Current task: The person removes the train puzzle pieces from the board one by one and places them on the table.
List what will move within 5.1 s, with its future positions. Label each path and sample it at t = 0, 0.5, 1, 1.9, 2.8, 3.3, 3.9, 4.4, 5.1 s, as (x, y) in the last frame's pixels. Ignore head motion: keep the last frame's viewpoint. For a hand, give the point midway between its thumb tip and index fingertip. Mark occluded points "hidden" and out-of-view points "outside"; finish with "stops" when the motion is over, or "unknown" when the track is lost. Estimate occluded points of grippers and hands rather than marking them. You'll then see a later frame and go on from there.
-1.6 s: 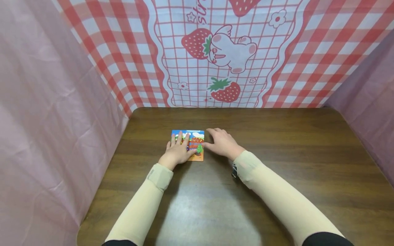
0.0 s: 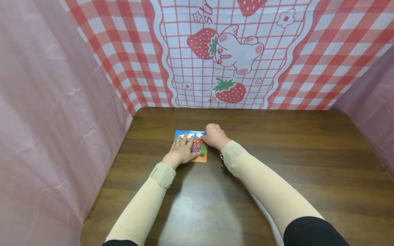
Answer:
corner puzzle piece with cloud and red wagon: (201, 137) (201, 137) (201, 136) (201, 136) (201, 136) (202, 136) (214, 135) (229, 134) (253, 137)
right hand: (207, 137) (209, 136) (210, 135) (207, 133) (206, 132) (208, 133) (220, 132) (235, 131) (258, 134)

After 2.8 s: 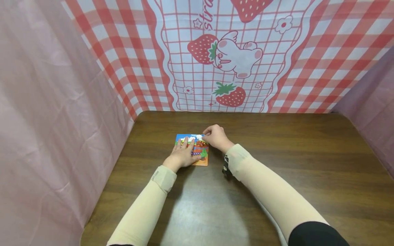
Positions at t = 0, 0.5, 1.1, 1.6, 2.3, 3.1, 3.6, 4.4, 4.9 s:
corner puzzle piece with cloud and red wagon: (201, 139) (203, 139) (215, 138) (229, 137) (253, 140) (261, 142) stops
right hand: (206, 135) (208, 136) (220, 135) (235, 134) (259, 137) (267, 140) stops

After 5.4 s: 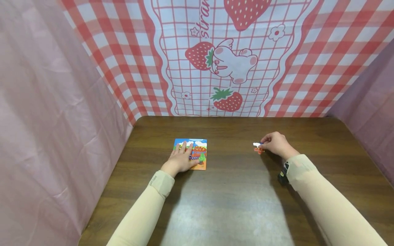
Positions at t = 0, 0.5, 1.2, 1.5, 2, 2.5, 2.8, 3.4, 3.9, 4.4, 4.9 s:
right hand: (262, 145) (260, 141) (226, 140) (213, 142) (202, 144) (198, 146) (198, 147) (199, 145) stops

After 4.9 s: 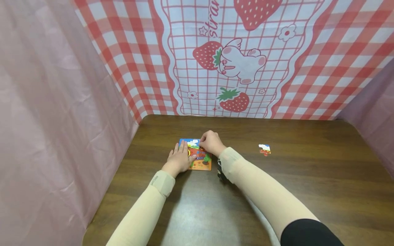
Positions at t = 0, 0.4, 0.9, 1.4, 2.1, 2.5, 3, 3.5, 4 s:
edge puzzle piece with blue sky and cloud: (196, 143) (196, 143) (196, 143) (196, 143) (205, 137) (218, 135) (234, 137) (244, 143) (248, 146)
left hand: (195, 148) (200, 155) (202, 158) (202, 159) (202, 159) stops
right hand: (203, 143) (203, 144) (203, 144) (204, 145) (214, 138) (227, 136) (243, 137) (253, 143) (256, 147)

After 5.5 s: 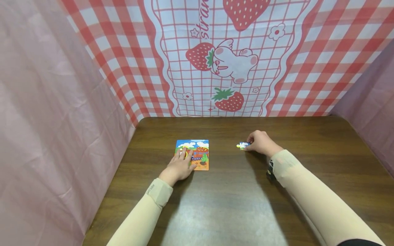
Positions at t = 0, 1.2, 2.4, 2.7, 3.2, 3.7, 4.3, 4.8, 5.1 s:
corner puzzle piece with sky and green hill: (181, 144) (181, 144) (181, 144) (181, 144) (181, 144) (183, 144) (189, 142) (203, 138) (213, 137)
left hand: (198, 156) (189, 150) unknown
right hand: (249, 147) (206, 146) (189, 149) (189, 148) (188, 145) (188, 142) (195, 138) (209, 136) (218, 135)

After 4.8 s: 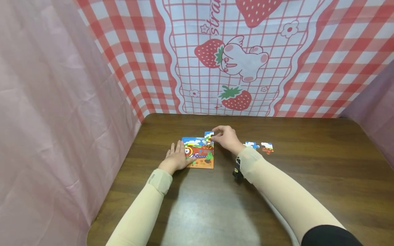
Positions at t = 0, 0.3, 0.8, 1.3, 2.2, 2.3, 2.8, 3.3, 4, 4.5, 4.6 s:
corner puzzle piece with sky and green hill: (209, 137) (219, 135) (230, 141) stops
right hand: (215, 134) (224, 133) (236, 138) (236, 141) (236, 142) (236, 142) (233, 141) (218, 146) (210, 151) stops

